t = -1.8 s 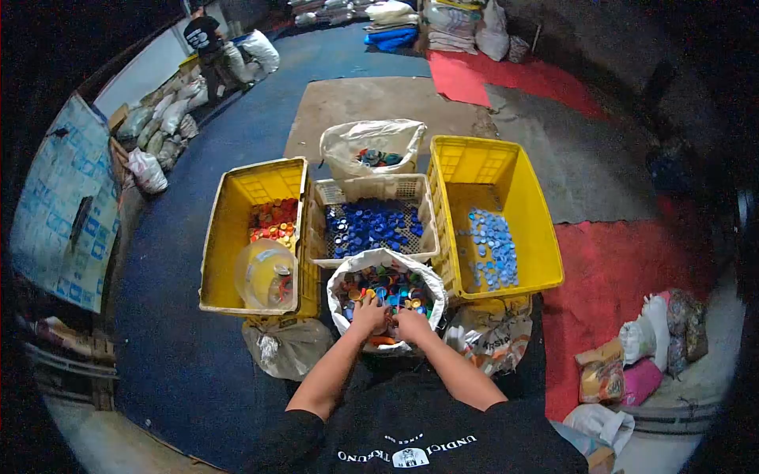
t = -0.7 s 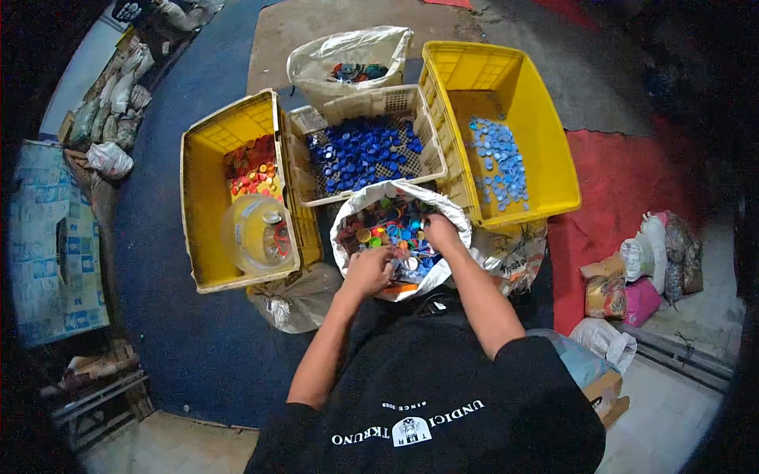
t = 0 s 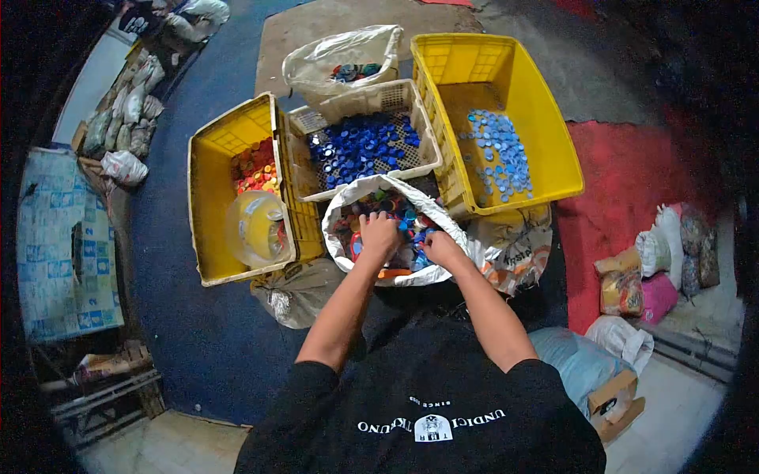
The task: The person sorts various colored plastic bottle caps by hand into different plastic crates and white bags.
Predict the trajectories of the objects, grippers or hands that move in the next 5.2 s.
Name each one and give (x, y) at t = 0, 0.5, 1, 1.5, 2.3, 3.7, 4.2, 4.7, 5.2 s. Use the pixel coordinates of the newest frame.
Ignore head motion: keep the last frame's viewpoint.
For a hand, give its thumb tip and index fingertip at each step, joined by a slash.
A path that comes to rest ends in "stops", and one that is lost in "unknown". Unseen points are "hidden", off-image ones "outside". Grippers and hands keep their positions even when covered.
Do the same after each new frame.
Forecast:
handful of light blue caps: hidden hidden hidden (384, 227) (340, 263) (361, 268) (424, 256) hidden hidden
left hand: (396, 232)/(394, 226) (395, 250)/(384, 244) (392, 259)/(388, 251) (390, 236)/(392, 233) (329, 249)/(340, 248) (344, 254)/(364, 247) (409, 232)/(426, 243) (418, 189)/(436, 196) (332, 247)/(344, 242)
right hand: (425, 244)/(427, 243) (426, 216)/(431, 206) (422, 199)/(426, 188) (410, 228)/(416, 221) (404, 206)/(415, 203) (421, 214)/(423, 213) (432, 260)/(432, 255) (476, 228)/(483, 215) (404, 222)/(410, 204)

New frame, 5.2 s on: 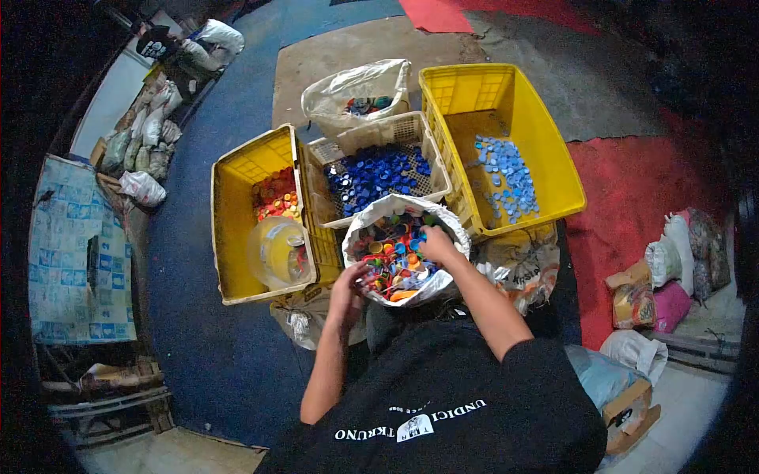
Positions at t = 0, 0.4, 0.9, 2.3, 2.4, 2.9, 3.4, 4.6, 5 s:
handful of dark blue caps: hidden hidden hidden (381, 258) (379, 261) (395, 271) hidden hidden hidden
left hand: (352, 266)/(362, 263) (380, 277)/(384, 274) (401, 231)/(396, 228) (387, 261)/(388, 253) (382, 262)/(380, 254) (395, 281)/(390, 271) (339, 176)/(339, 177) (398, 291)/(395, 280) (390, 242)/(389, 237)
right hand: (417, 245)/(423, 229) (410, 256)/(412, 243) (415, 282)/(419, 272) (407, 253)/(405, 248) (421, 267)/(420, 260) (410, 269)/(412, 262) (384, 197)/(401, 171) (401, 253)/(401, 248) (428, 251)/(427, 245)

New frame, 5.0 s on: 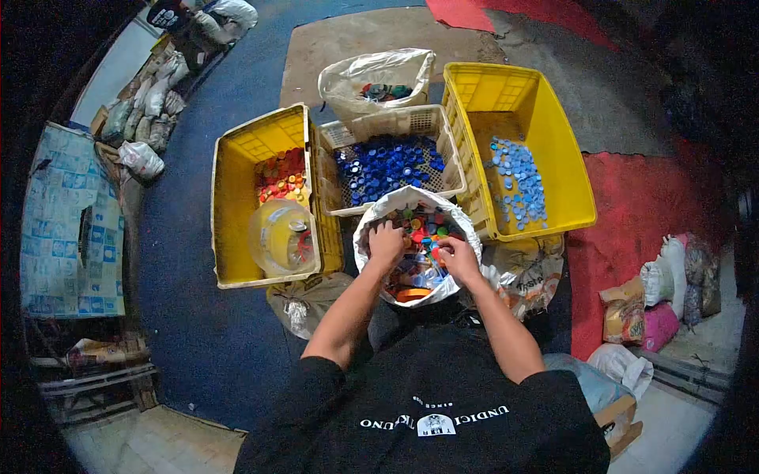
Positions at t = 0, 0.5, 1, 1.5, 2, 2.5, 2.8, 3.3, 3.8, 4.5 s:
handful of red caps: (438, 254) (454, 261) (443, 254) (432, 245) (435, 269) (315, 204) hidden hidden hidden hidden
large orange lid: (413, 294) (413, 294) (413, 294) (413, 294) (413, 294) (413, 294) (413, 294) (413, 294) (410, 289) (428, 227)
left hand: (401, 238)/(401, 233) (400, 235)/(397, 230) (401, 261)/(396, 257) (402, 260)/(404, 254) (408, 261)/(421, 261) (283, 202)/(297, 198) (253, 224)/(263, 216) (378, 299)/(376, 282) (391, 322)/(394, 308) (405, 318)/(410, 317)
right hand: (442, 251)/(440, 245) (458, 249)/(449, 252) (420, 231)/(427, 231) (439, 238)/(436, 241) (447, 255)/(439, 255) (327, 173)/(310, 185) (327, 200)/(323, 195) (412, 268)/(410, 257) (411, 282)/(404, 273) (404, 297)/(396, 284)

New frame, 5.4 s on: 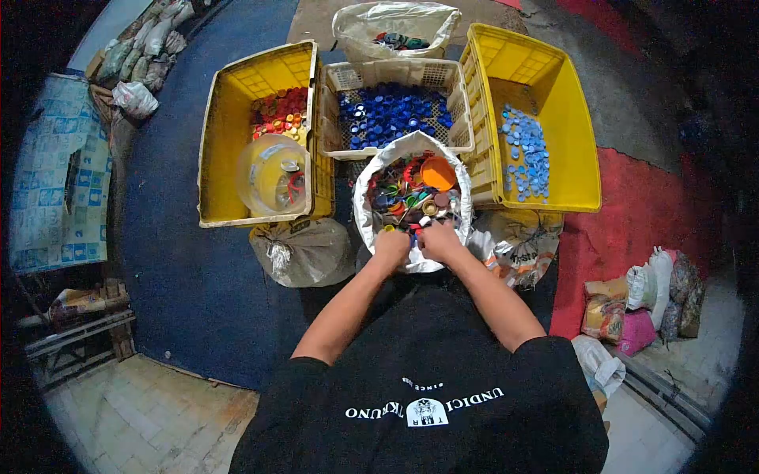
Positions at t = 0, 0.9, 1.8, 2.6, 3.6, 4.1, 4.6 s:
handful of light blue caps: hidden hidden (388, 224) (398, 231) (404, 232) (406, 233) (415, 228)
left hand: (404, 244)/(401, 245) (403, 247)/(400, 249) (386, 229)/(388, 219) (397, 234)/(400, 227) (398, 233)/(405, 225) (397, 233)/(404, 226) (406, 211)/(420, 231)
right hand: (429, 250)/(426, 248) (432, 232)/(431, 220) (421, 250)/(420, 240) (423, 237)/(430, 229) (425, 232)/(429, 213) (423, 235)/(431, 222) (415, 237)/(421, 222)

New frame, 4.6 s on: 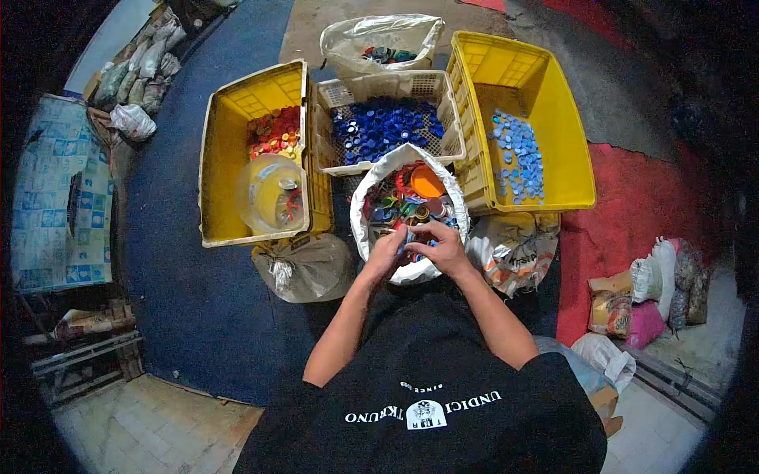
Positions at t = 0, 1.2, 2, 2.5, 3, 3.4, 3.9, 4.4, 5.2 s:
handful of light blue caps: (409, 237) (380, 240) (372, 247) (409, 243) hidden hidden hidden hidden hidden
left hand: (399, 222)/(415, 240) (396, 232)/(398, 233) (366, 235)/(378, 237) (393, 223)/(412, 231) (485, 120)/(499, 146) (419, 246)/(415, 238) (405, 289)/(403, 291) (406, 265)/(400, 267) (398, 255)/(392, 238)
right hand: (410, 246)/(414, 231) (431, 218)/(433, 217) (396, 254)/(395, 248) (420, 241)/(418, 236) (550, 195)/(544, 186) (461, 227)/(458, 220) (417, 262)/(416, 262) (426, 247)/(425, 229) (416, 251)/(414, 237)

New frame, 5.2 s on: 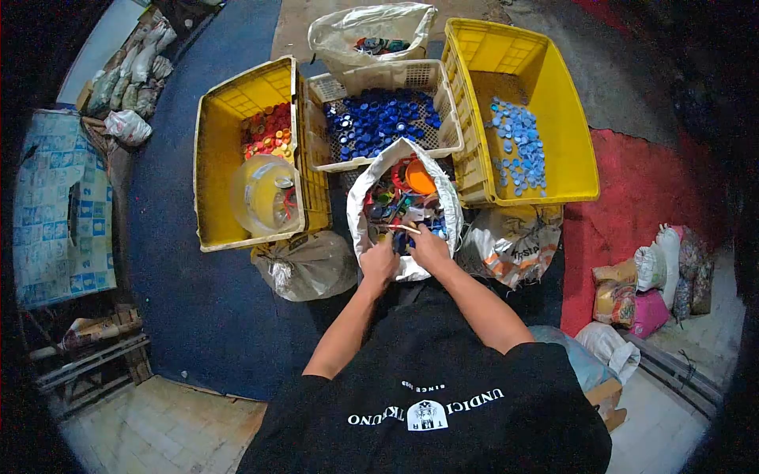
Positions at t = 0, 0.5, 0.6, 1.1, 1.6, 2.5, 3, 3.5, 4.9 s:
handful of yellow caps: hidden hidden hidden hidden (429, 213) (392, 255) (382, 255) (367, 259) hidden
left hand: (396, 253)/(390, 236) (406, 248)/(401, 241) (405, 247)/(401, 240) (406, 250)/(399, 242) (414, 252)/(409, 248) (383, 232)/(396, 233) (368, 234)/(389, 234) (348, 241)/(374, 240) (398, 286)/(400, 280)
right hand: (414, 249)/(412, 234) (412, 242)/(414, 226) (410, 244)/(412, 226) (409, 234)/(410, 227) (432, 218)/(432, 215) (419, 237)/(415, 229) (423, 253)/(429, 251) (372, 270)/(370, 252) (414, 242)/(412, 240)

